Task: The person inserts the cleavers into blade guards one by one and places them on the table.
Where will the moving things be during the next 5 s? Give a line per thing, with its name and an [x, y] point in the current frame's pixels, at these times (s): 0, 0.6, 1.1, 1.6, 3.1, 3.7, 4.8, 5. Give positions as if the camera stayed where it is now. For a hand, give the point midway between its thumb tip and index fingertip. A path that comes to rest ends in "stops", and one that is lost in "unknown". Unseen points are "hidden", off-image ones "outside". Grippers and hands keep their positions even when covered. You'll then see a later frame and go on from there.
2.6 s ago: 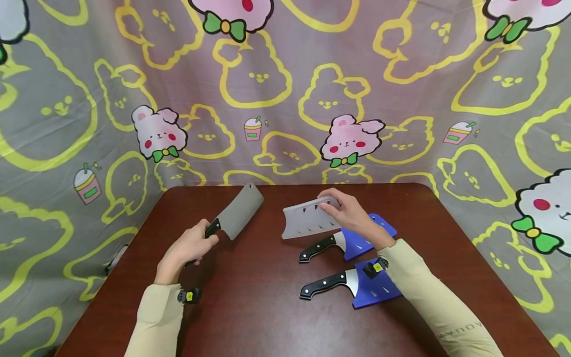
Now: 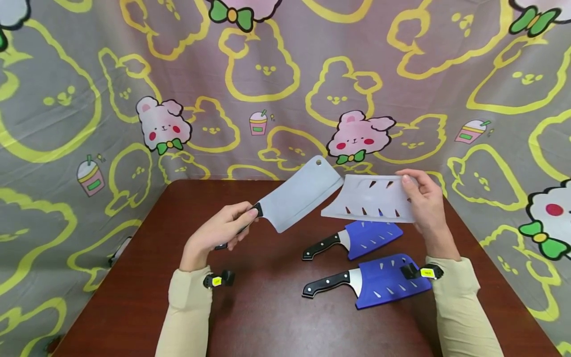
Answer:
steel cleaver with black handle: [288, 201] [289, 200] [291, 201] [297, 208] [314, 236] [323, 237] [332, 232] [326, 232]
translucent white blade guard: [375, 198] [376, 200] [376, 199] [386, 202] [382, 218] hidden [352, 228] [344, 228]
left hand: [253, 223] [254, 222] [255, 224] [260, 231] [271, 243] [283, 242] [293, 247] [288, 243]
right hand: [401, 175] [402, 175] [403, 175] [413, 174] [404, 183] unknown

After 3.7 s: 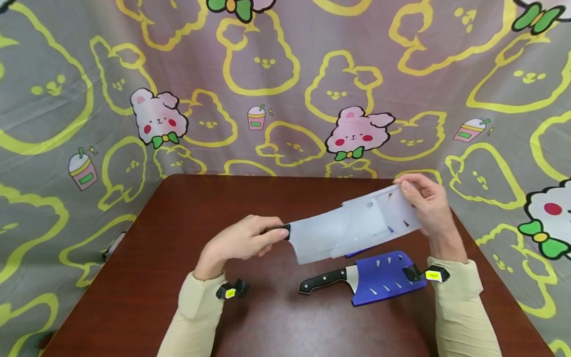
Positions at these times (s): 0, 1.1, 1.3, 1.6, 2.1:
steel cleaver with black handle: [322, 235] [331, 230] [324, 229] [312, 232] [296, 234]
translucent white blade guard: hidden [350, 226] [342, 225] [329, 229] [309, 230]
left hand: [281, 240] [291, 245] [286, 240] [276, 241] [263, 244]

